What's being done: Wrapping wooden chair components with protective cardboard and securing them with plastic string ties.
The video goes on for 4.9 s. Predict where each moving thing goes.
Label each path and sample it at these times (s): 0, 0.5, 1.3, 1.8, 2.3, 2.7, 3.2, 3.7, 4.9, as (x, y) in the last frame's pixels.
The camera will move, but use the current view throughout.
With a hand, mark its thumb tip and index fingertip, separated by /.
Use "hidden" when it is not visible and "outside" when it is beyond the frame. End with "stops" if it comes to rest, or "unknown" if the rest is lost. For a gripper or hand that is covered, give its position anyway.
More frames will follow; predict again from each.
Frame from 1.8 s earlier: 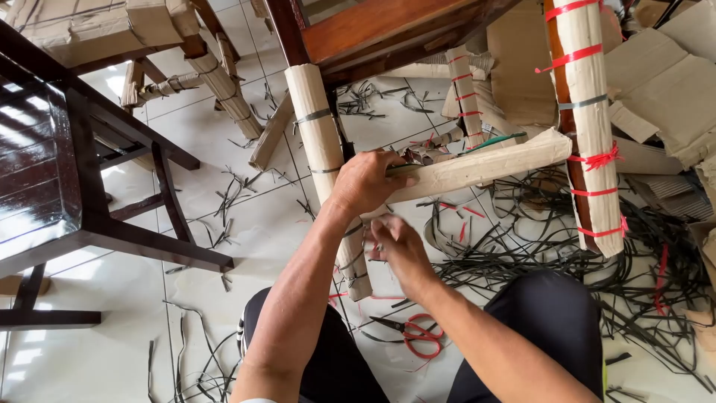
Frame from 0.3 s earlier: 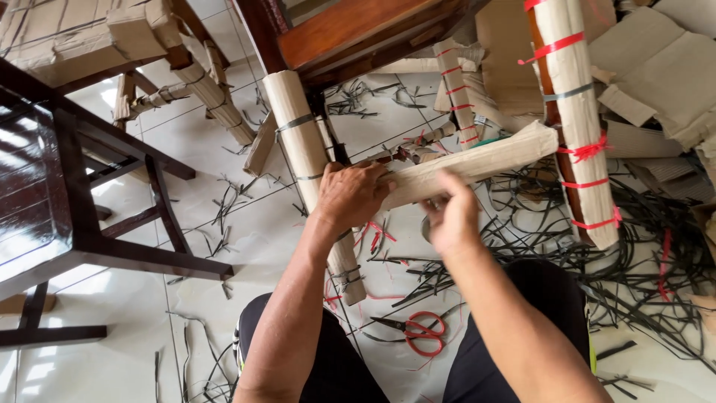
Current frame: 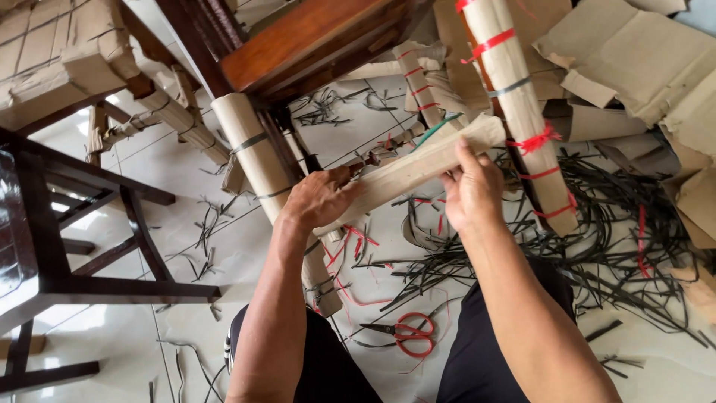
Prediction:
cardboard wrap strip: (412, 170) (403, 179) (404, 181) (403, 183) (406, 181) (407, 178) (408, 179) (405, 180) (414, 172)
left hand: (360, 184)/(352, 188) (463, 140)/(463, 136) (461, 140)/(466, 129) (468, 168)/(466, 130) (465, 140)/(464, 140) (446, 130)/(439, 142) (472, 175)/(453, 136) (459, 165)/(454, 134) (402, 189)/(393, 165)
right hand: (459, 135)/(464, 136) (466, 147)/(460, 146) (466, 138)/(464, 129) (483, 132)/(472, 142) (471, 132)/(465, 132) (471, 130)/(463, 126) (474, 131)/(471, 127) (470, 126)/(458, 131) (458, 132)/(461, 137)

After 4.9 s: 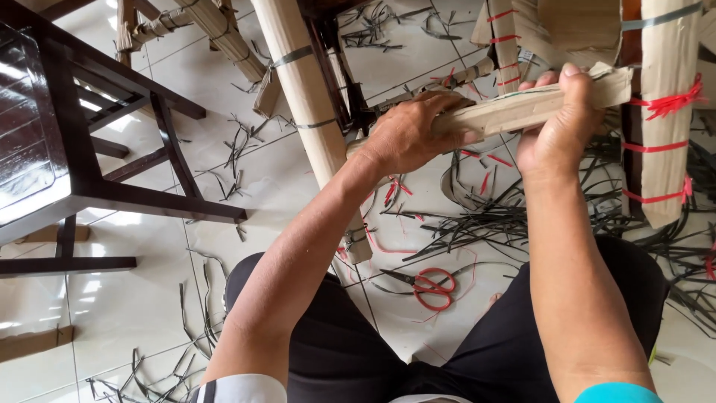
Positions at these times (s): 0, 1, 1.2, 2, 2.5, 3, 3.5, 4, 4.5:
cardboard wrap strip: (492, 116) (495, 123) (492, 124) (462, 124) (497, 122) (497, 122) (485, 120) (485, 117) (502, 120)
red plastic string: hidden hidden hidden (395, 234) (497, 207) (546, 131) (563, 157) (559, 128) (586, 122)
left hand: (476, 136)/(464, 103) (420, 158)/(408, 95) (409, 158)/(399, 100) (385, 147)/(389, 135) (478, 186)/(483, 180) (561, 113)/(534, 136) (592, 121)/(568, 84) (596, 68)/(574, 42) (602, 79)/(607, 76)
right hand: (568, 70)/(568, 77) (481, 172)/(460, 164) (406, 235)/(405, 237) (403, 240)/(417, 243) (496, 208)/(493, 212) (551, 157)/(523, 169) (580, 128)/(571, 122) (561, 116)/(559, 95) (615, 101)/(583, 130)

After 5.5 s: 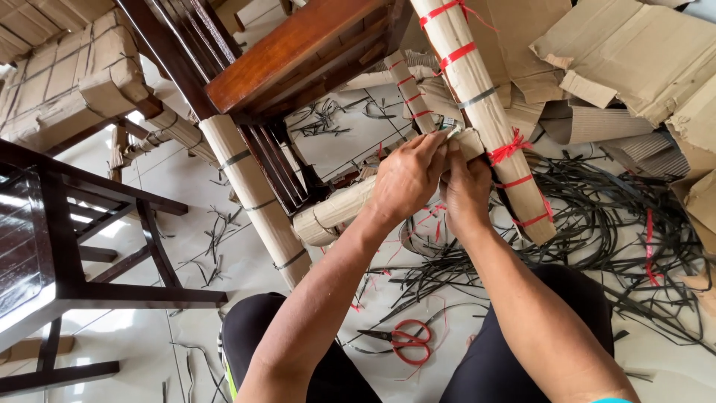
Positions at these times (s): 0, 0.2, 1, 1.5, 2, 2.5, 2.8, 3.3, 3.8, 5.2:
red plastic string: (439, 207) (436, 211) (430, 212) (427, 212) (425, 213) (447, 130) (446, 120) (452, 149) (441, 166) (432, 171)
left hand: (443, 149)/(447, 141) (437, 139)/(435, 140) (444, 145)/(439, 155) (433, 142)/(413, 132) (434, 137)/(445, 138) (439, 144)/(439, 130) (442, 141)/(442, 134) (434, 163)/(438, 156) (441, 176)/(443, 174) (438, 175)/(443, 178)
right hand: (447, 131)/(442, 157) (440, 138)/(447, 160) (458, 159)/(425, 171) (445, 169)/(449, 175) (440, 166)/(445, 173) (438, 172)/(440, 171) (440, 177)/(439, 173) (454, 180)/(440, 190) (449, 212)/(449, 216) (467, 188)/(446, 171)

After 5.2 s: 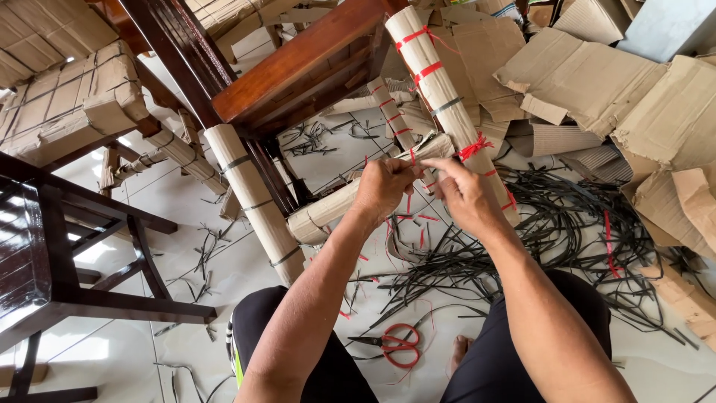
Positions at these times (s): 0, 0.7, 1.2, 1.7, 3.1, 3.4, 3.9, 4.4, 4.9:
left hand: (417, 170)/(422, 173) (418, 160)/(422, 162) (422, 170)/(419, 170) (404, 154)/(393, 157) (408, 167)/(415, 165) (424, 182)/(435, 172) (426, 187)/(430, 186) (415, 179)/(424, 194) (411, 179)/(424, 196)
right hand: (441, 176)/(423, 164) (427, 171)/(419, 189) (439, 160)/(438, 168) (448, 162)/(442, 177) (428, 179)/(423, 186) (432, 188)/(427, 197) (432, 169)/(431, 175) (429, 169)/(425, 174) (433, 170)/(434, 180)

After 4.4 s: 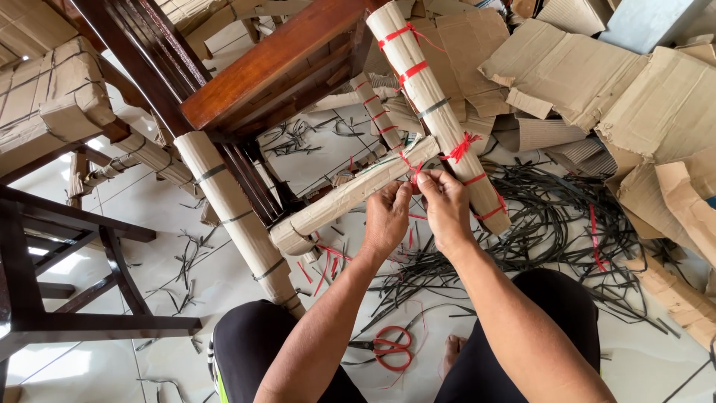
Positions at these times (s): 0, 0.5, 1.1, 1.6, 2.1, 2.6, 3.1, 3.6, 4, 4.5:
left hand: (404, 184)/(413, 199) (400, 184)/(414, 202) (403, 185)/(410, 182) (427, 192)/(436, 183) (393, 141)/(407, 139) (393, 131)/(404, 129) (389, 123)/(401, 134) (394, 180)/(408, 196) (402, 188)/(397, 193) (409, 199)/(415, 197)
right hand: (419, 175)/(415, 179) (423, 175)/(424, 184) (413, 187)/(404, 194) (426, 187)/(409, 188) (425, 184)/(413, 176) (424, 186)/(415, 191) (424, 168)/(418, 185) (438, 162)/(428, 180) (432, 177)/(418, 182) (418, 195)/(404, 178)

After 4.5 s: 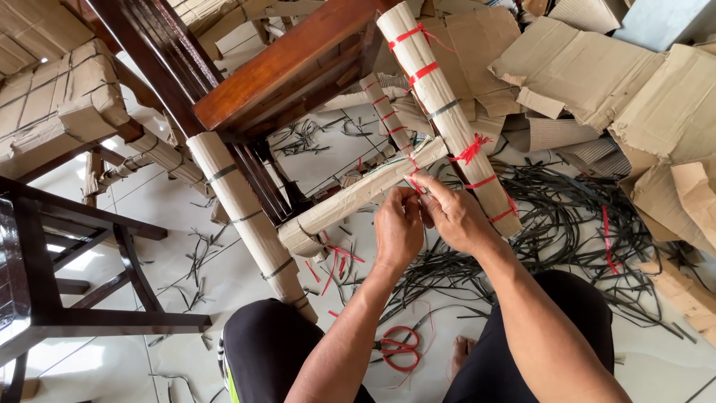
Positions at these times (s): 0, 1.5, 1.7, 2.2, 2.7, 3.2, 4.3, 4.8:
left hand: (416, 200)/(421, 198) (403, 195)/(408, 187) (405, 196)/(407, 190) (412, 203)/(404, 189) (414, 203)/(404, 191) (407, 205)/(410, 206) (411, 244)/(405, 238) (388, 255)/(384, 246)
right hand: (425, 197)/(410, 179) (434, 201)/(414, 182) (425, 200)/(409, 184) (416, 190)/(412, 185) (424, 192)/(417, 185) (446, 166)/(441, 172) (422, 210)/(421, 214) (411, 336)/(401, 324)

